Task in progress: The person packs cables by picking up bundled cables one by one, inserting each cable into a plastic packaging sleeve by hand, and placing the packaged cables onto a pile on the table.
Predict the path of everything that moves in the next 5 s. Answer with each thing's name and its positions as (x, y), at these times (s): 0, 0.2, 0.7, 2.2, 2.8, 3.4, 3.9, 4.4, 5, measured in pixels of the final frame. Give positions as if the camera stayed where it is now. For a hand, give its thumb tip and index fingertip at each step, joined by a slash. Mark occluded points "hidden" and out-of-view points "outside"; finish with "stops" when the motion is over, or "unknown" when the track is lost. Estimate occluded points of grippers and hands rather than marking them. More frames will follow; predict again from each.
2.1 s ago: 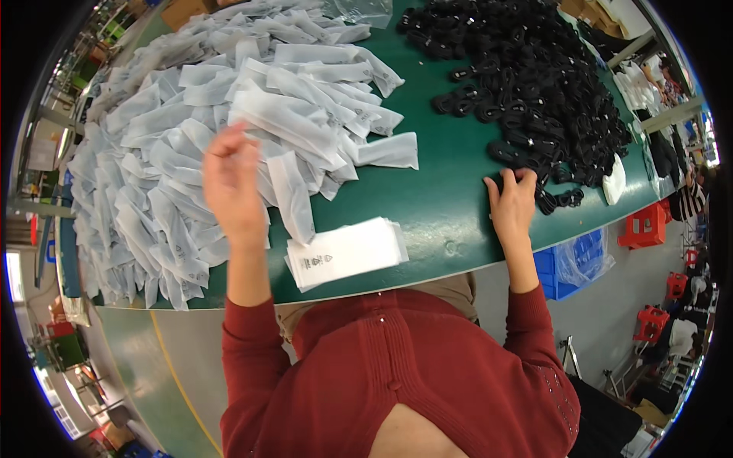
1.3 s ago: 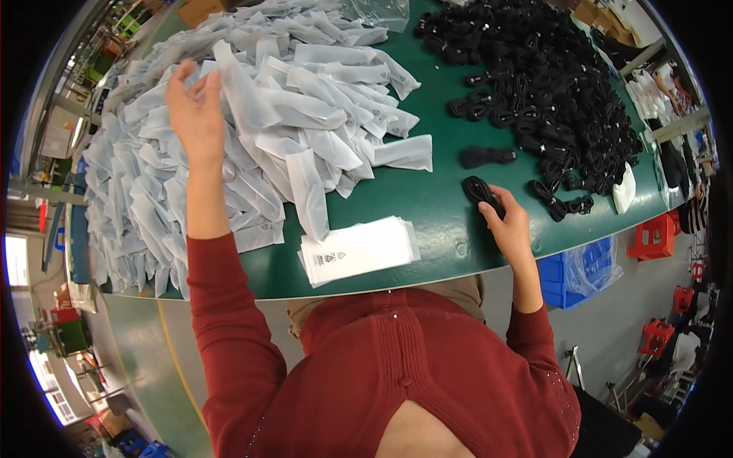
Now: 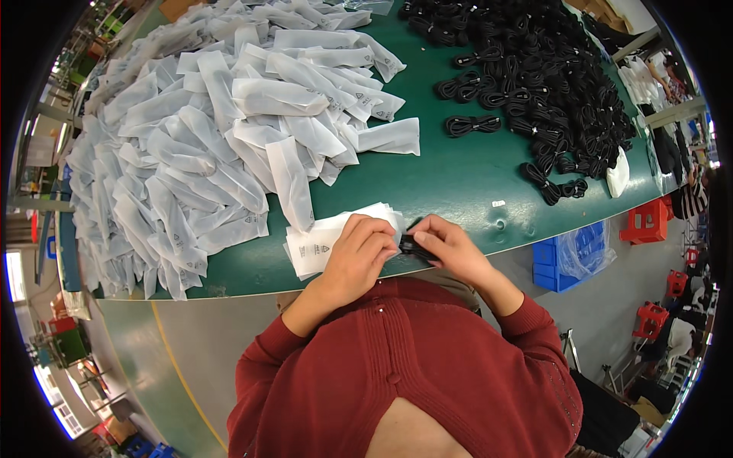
bundled black cable: (417, 246) (401, 235) hidden hidden hidden hidden hidden hidden hidden
bundled black cable: (472, 125) (472, 125) (472, 125) (407, 237) (414, 248) (392, 205) hidden hidden hidden
bundled black cable: hidden hidden hidden (458, 86) (458, 86) (458, 86) (457, 90) (428, 162) (410, 220)
translucent plastic sleeve: (337, 239) (373, 234) (327, 174) (254, 105) stops
translucent plastic sleeve: hidden hidden (355, 242) (334, 240) (336, 241) (366, 226) hidden hidden hidden
left hand: (388, 249)/(388, 244) (383, 235)/(381, 230) (289, 135)/(307, 123) (366, 239)/(362, 235) (371, 248)/(372, 245) (366, 204)/(363, 203) (331, 169)/(328, 154) (382, 234)/(378, 228) (376, 229)/(371, 226)
right hand: (416, 234)/(411, 237) (405, 244)/(398, 232) (428, 163)/(434, 141) (423, 245)/(411, 222) (409, 242)/(400, 247) (392, 233)/(393, 200) (440, 96)/(452, 88) (445, 158)/(425, 134) (432, 230)/(415, 208)

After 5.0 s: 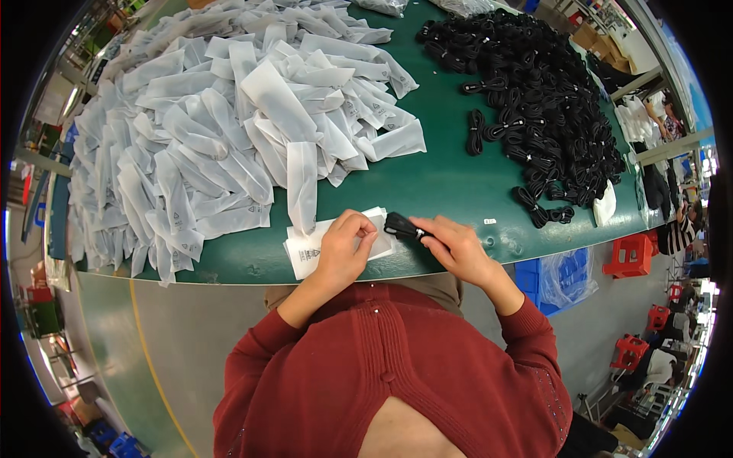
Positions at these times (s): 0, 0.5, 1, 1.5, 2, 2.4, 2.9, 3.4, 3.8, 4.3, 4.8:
bundled black cable: (408, 228) (408, 246) hidden hidden hidden hidden hidden hidden hidden hidden hidden
bundled black cable: (475, 132) (475, 132) (475, 132) (460, 155) (406, 230) (413, 245) hidden hidden hidden hidden hidden
translucent plastic sleeve: (334, 242) (335, 241) (350, 161) (279, 94) (279, 94) (279, 94) (279, 94) (279, 94) (279, 94) hidden hidden
translucent plastic sleeve: hidden hidden (344, 243) (341, 237) (338, 242) (338, 241) (370, 216) (362, 205) (386, 180) hidden hidden
translucent plastic sleeve: (301, 187) (301, 187) (301, 187) (301, 187) (301, 187) (301, 187) (301, 187) (302, 181) (284, 185) hidden hidden
left hand: (372, 234)/(369, 231) (378, 246)/(381, 240) (328, 134)/(333, 133) (379, 239)/(373, 225) (376, 238)/(371, 235) (378, 242)/(375, 238) (361, 186)/(356, 189) (313, 188)/(295, 166) (289, 199)/(270, 169) (316, 145)/(310, 100) (312, 138)/(309, 104)
right hand: (427, 239)/(414, 217) (406, 237)/(400, 239) (439, 167)/(438, 150) (465, 167)/(468, 151) (418, 241)/(411, 219) (409, 251)/(401, 235) (409, 203)/(402, 180) (400, 205)/(411, 195) (393, 152)/(399, 173) (390, 61)/(399, 45) (417, 45)/(428, 23)

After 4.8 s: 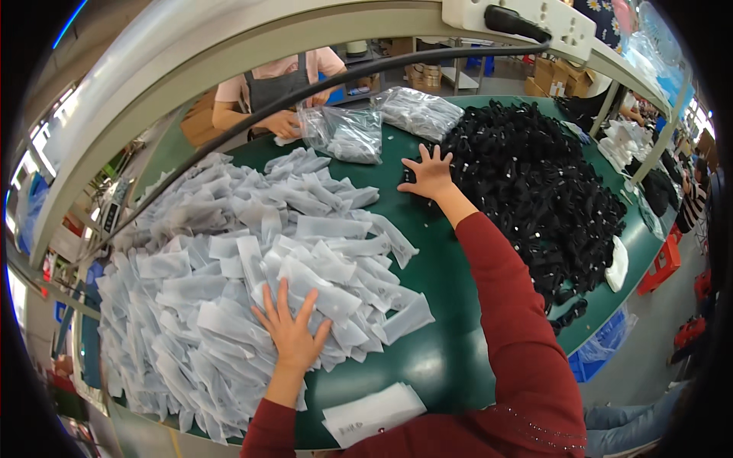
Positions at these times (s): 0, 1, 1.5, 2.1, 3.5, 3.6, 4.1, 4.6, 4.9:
bundled black cable: hidden hidden hidden (481, 318) (433, 403) (427, 402) hidden hidden hidden
bundled black cable: hidden (459, 292) (475, 317) (451, 320) (451, 320) (451, 320) (451, 320) (457, 329) (427, 391)
bunch of black cables: (421, 176) (443, 241) (454, 262) (446, 260) stops
translucent plastic sleeve: (373, 414) (373, 414) (373, 414) (373, 404) (369, 394) (373, 397) (318, 365) (267, 361) (267, 361)
left hand: (326, 322)/(315, 295) (314, 321)/(302, 292) (311, 309)/(299, 279) (391, 422)/(385, 386) (400, 410)/(399, 409) (400, 409)/(398, 409) (276, 354)/(278, 341) (403, 403)/(397, 394) (394, 401)/(390, 399)
right hand: (400, 189)/(405, 160) (438, 278)/(430, 246) (448, 306)/(451, 278) (486, 335)/(490, 317) (432, 389)/(426, 397) (427, 395)/(422, 399) (441, 355)/(441, 342) (463, 338)/(463, 320) (441, 395)/(438, 382)

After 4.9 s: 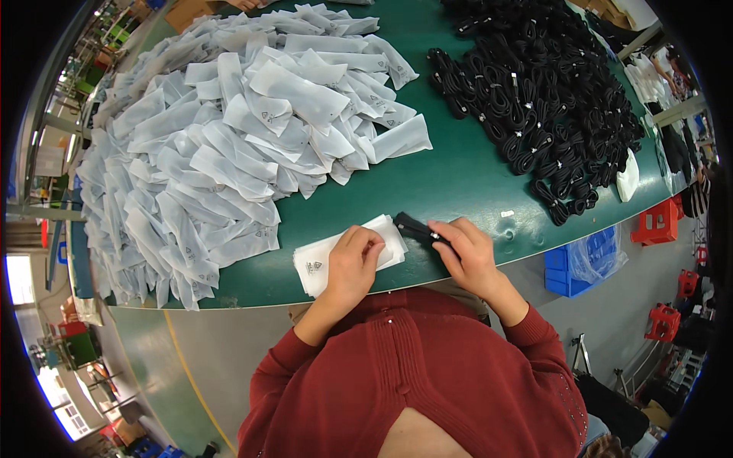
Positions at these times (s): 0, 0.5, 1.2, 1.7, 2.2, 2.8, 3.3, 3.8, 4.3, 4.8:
bundled black cable: (420, 231) (420, 255) hidden hidden hidden hidden hidden hidden hidden hidden
bundled black cable: hidden (551, 202) (544, 195) (467, 194) (444, 205) (415, 260) (392, 245) hidden hidden hidden
bundled black cable: hidden hidden hidden (509, 199) (483, 171) (483, 171) (483, 171) (475, 177) (421, 235) (437, 257)
translucent plastic sleeve: (346, 253) (351, 233) (238, 145) (241, 142) (241, 142) (241, 142) (241, 142) (241, 142) (241, 142) hidden
translucent plastic sleeve: hidden hidden (348, 254) (347, 253) (346, 252) (340, 236) (366, 252) (228, 118) (228, 118) hidden
left hand: (381, 246)/(376, 244) (388, 260)/(389, 255) (194, 137)/(187, 131) (387, 249)/(381, 241) (377, 242)/(373, 240) (384, 252)/(381, 246) (370, 237)/(367, 235) (310, 193)/(305, 178) (384, 248)/(379, 244) (408, 266)/(407, 261)
right hand: (436, 243)/(433, 222) (423, 239)/(416, 243) (546, 204)/(557, 185) (476, 209)/(478, 187) (452, 219)/(452, 194) (418, 265)/(417, 262) (394, 260)/(393, 227) (485, 193)/(484, 168) (434, 247)/(426, 218) (435, 239)/(432, 246)

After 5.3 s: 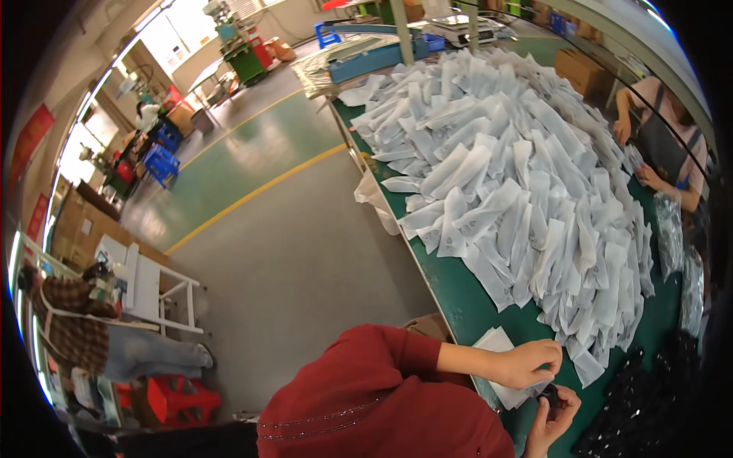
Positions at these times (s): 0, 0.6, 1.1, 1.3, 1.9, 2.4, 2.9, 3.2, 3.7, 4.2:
bundled black cable: (550, 398) (555, 364) hidden hidden hidden hidden hidden hidden hidden hidden
bundled black cable: hidden hidden hidden hidden hidden hidden hidden (550, 405) (532, 403) (512, 409)
translucent plastic sleeve: (521, 384) (542, 373) (548, 381) (574, 329) hidden hidden hidden hidden hidden hidden
left hand: (544, 379)/(544, 372) (576, 350)/(570, 354) (575, 363)/(568, 368) (579, 300)/(581, 315) (569, 317)/(593, 293) (584, 314)/(602, 294) (570, 293)/(593, 280) (549, 338)/(566, 331) (510, 385)/(515, 381) (513, 383)/(517, 382)
right hand: (548, 400)/(558, 394) (551, 375)/(564, 364) (579, 382)/(580, 378) (592, 357)/(600, 350) (609, 394)/(625, 385) (607, 370)/(620, 364) (599, 398)/(609, 394) (541, 415)/(559, 407) (523, 414)/(545, 401) (508, 416)/(520, 402)

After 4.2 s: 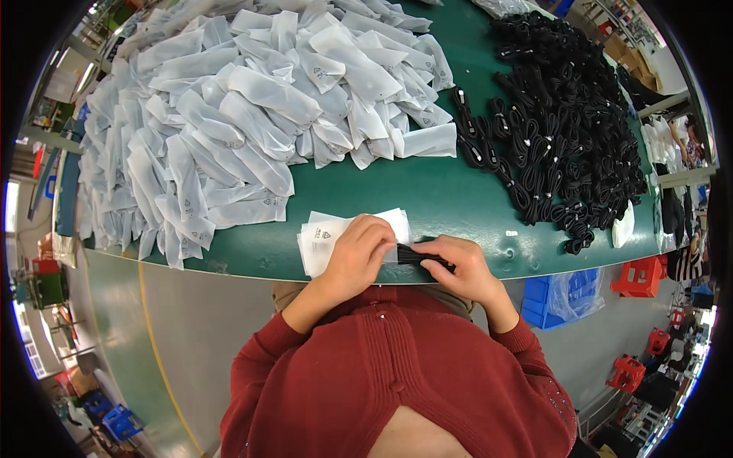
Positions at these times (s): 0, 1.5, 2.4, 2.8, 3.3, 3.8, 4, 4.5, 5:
bundled black cable: (419, 256) (391, 225) hidden hidden hidden hidden hidden hidden hidden
bundled black cable: hidden hidden (504, 167) (433, 225) (431, 243) (422, 246) (436, 237) (436, 245) (425, 249)
translucent plastic sleeve: (347, 235) (371, 250) (329, 65) stops
translucent plastic sleeve: hidden hidden (356, 237) (353, 241) (353, 240) (356, 232) (355, 232) (357, 230) (373, 205)
left hand: (387, 241)/(387, 238) (378, 223)/(374, 224) (397, 243)/(395, 224) (394, 241)/(389, 237) (388, 237)/(386, 234) (389, 240)/(387, 236) (387, 241)/(386, 234) (391, 242)/(390, 239) (399, 245)/(400, 241)
right hand: (426, 263)/(416, 245) (393, 245)/(401, 215) (491, 166)/(506, 161) (440, 238)/(443, 215) (441, 254)/(436, 234) (439, 258)/(432, 242) (448, 248)/(446, 230) (446, 257)/(445, 238) (428, 248)/(427, 245)

